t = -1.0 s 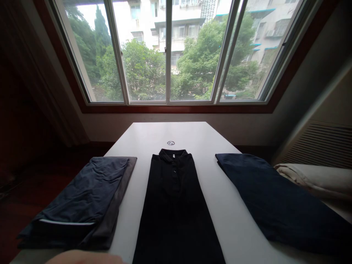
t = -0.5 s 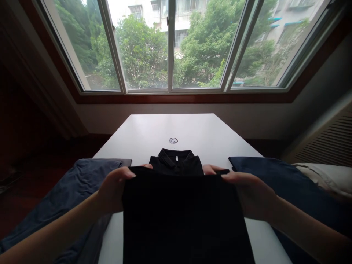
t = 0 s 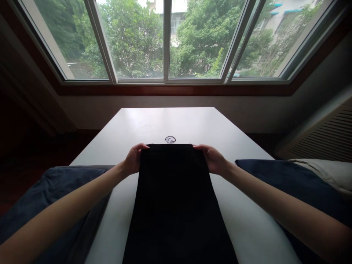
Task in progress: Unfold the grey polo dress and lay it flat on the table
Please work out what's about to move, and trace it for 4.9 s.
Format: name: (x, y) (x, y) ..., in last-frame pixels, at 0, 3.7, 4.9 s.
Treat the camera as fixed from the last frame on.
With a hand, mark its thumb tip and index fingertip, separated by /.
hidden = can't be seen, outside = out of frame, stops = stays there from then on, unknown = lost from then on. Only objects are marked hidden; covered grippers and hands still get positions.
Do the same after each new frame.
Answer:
black polo garment: (176, 202) outside outside
left hand: (149, 148)/(142, 152) (305, 171)/(302, 172) (300, 217)/(286, 190)
right hand: (193, 150)/(191, 147) outside (299, 192)/(297, 176)

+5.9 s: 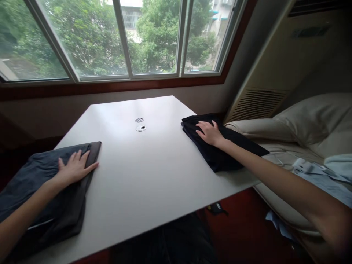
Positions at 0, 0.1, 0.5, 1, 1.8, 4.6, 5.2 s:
grey polo dress with white trim: (41, 180) (41, 180) (8, 204) (9, 202) (110, 157) (147, 159) (147, 149)
left hand: (97, 160)/(93, 150) (92, 162)/(88, 153) (94, 160)/(92, 154) (86, 150)/(85, 150) (145, 178)/(151, 165) (135, 129)/(131, 125) (136, 124)/(135, 123)
right hand: (198, 131)/(196, 126) (191, 129)/(188, 126) (159, 137)/(157, 135) (150, 144)/(146, 142) (155, 146)/(157, 142) (152, 124)/(153, 120) (139, 126)/(143, 120)

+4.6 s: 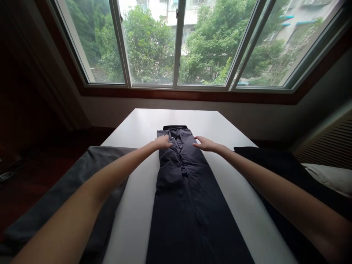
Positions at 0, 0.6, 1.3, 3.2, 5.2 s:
grey polo dress with white trim: (187, 198) (187, 186) (184, 184) (181, 172) (184, 180)
left hand: (173, 145)/(169, 139) (174, 138)/(172, 136) (144, 138)/(146, 134) (167, 127)/(166, 125) (132, 207)/(138, 212)
right hand: (194, 144)/(194, 139) (176, 141)/(181, 135) (207, 141)/(209, 139) (189, 129)/(190, 127) (257, 229)/(253, 230)

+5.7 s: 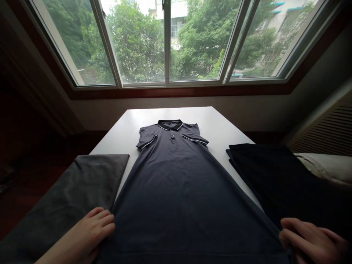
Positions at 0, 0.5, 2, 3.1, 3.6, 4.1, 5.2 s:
grey polo dress with white trim: (181, 191) (178, 185) (176, 174) (176, 174) (177, 176) (176, 175) (177, 173)
left hand: (95, 240)/(110, 248) (113, 218)/(114, 224) (141, 134)/(138, 132) (136, 131)/(136, 132) (123, 133)/(121, 136) (127, 139)/(127, 135) (166, 129)/(163, 126)

